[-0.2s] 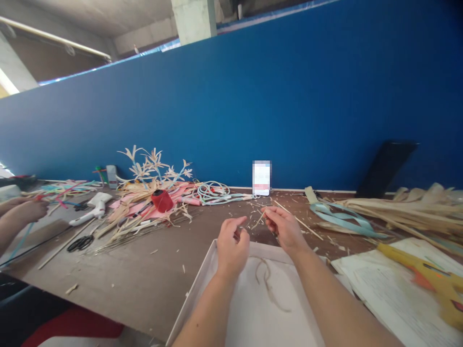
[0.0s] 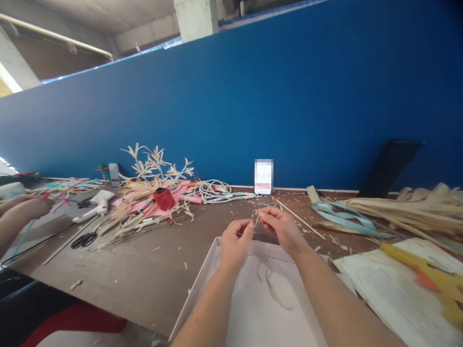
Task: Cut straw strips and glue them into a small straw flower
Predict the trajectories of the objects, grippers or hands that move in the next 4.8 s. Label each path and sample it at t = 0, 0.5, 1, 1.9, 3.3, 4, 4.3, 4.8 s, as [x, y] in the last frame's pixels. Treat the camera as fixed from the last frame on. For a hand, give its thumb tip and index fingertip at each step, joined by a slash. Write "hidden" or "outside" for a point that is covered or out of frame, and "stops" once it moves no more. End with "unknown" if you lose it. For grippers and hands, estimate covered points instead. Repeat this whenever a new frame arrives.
short straw flower stem: [257, 220] [254, 223] [252, 225] [248, 220] [249, 224] [262, 235] [267, 239] [269, 235]
small pale straw strip: hidden hidden hidden hidden [269, 243] [271, 238] [275, 241] [275, 233]
left hand: [252, 224]/[253, 222] [256, 225]/[255, 229] [255, 227]/[255, 231] [248, 224]/[249, 225] [250, 226]/[251, 226] [265, 235]/[264, 235] [268, 241]/[269, 243] [267, 240]/[268, 241]
right hand: [262, 213]/[257, 214] [259, 213]/[251, 218] [253, 219]/[257, 227] [270, 206]/[271, 210] [275, 246]/[274, 249] [283, 243]/[279, 239] [284, 241]/[279, 237] [285, 238]/[284, 225]

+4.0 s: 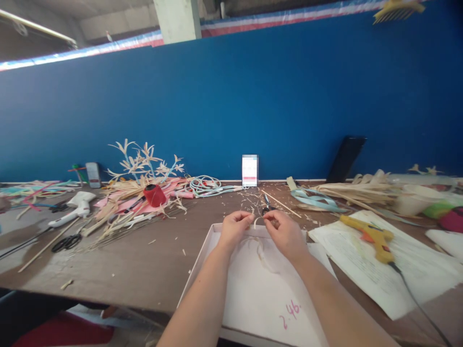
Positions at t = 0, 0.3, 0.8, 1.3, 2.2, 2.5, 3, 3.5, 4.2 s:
short straw flower stem: [252, 216] [256, 218] [257, 214] [256, 214] [262, 219] stops
left hand: [254, 215]/[253, 217] [257, 218]/[258, 221] [257, 218]/[257, 220] [254, 215]/[255, 218] [262, 222]/[261, 226] [263, 223]/[260, 227] [265, 224]/[261, 228] [263, 222]/[263, 223] [262, 221]/[262, 224]
right hand: [269, 220]/[265, 218] [270, 218]/[265, 216] [270, 215]/[269, 205] [258, 223]/[257, 222] [266, 214]/[265, 218] stops

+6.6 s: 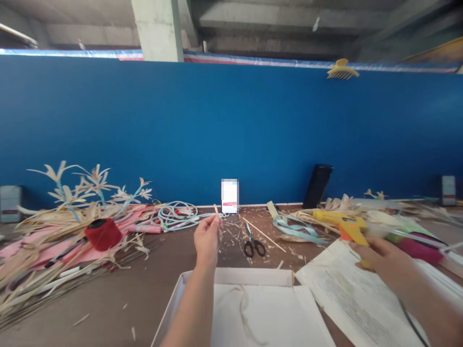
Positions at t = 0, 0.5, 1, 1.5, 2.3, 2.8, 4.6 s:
yellow hot glue gun: hidden [276, 200] [261, 218] [254, 223] [256, 224] [254, 226] hidden
short straw flower stem: [216, 212] [223, 220] stops
small pale straw strip: [216, 208] [222, 216] [224, 217] stops
left hand: [218, 218]/[218, 218] [223, 224]/[224, 224] stops

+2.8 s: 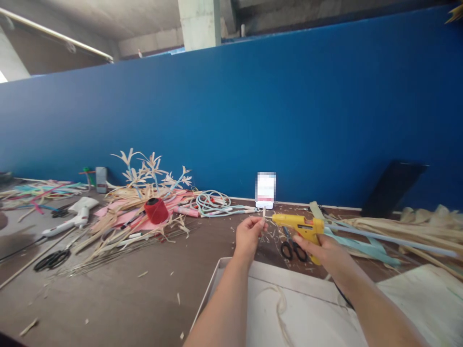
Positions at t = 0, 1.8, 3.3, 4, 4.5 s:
yellow hot glue gun: [304, 227] hidden [305, 226] [304, 228] [356, 221]

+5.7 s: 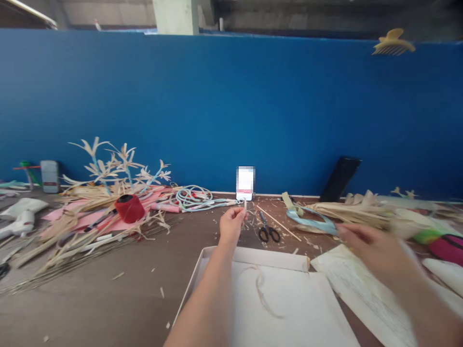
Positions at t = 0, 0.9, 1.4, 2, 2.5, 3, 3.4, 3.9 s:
short straw flower stem: [245, 207] [256, 213] stops
small pale straw strip: [245, 203] [257, 209] stops
left hand: [246, 209]/[245, 209] [258, 215]/[256, 218] [256, 216]/[255, 217] stops
right hand: [339, 232]/[340, 229] [261, 207]/[257, 212] stops

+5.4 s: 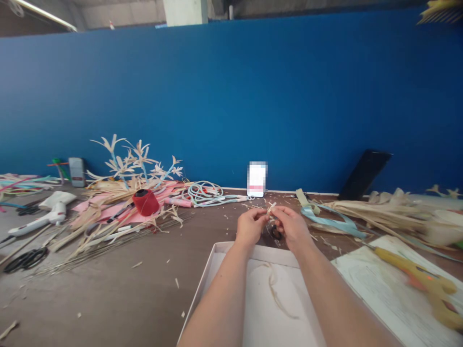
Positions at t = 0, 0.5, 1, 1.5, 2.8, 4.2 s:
short straw flower stem: [270, 211] [270, 210] [268, 208] [270, 209] [257, 204] [267, 207]
small pale straw strip: [273, 206] [272, 206] [269, 203] [272, 204] [258, 200] [268, 201]
left hand: [270, 216]/[268, 211] [268, 216]/[268, 215] [267, 215]/[267, 215] [269, 216]/[269, 214] [256, 209]/[258, 207] [268, 212]/[266, 212]
right hand: [272, 209]/[272, 211] [271, 209]/[271, 210] [270, 209]/[268, 212] [270, 210]/[269, 211] [276, 248]/[275, 253] [282, 210]/[278, 207]

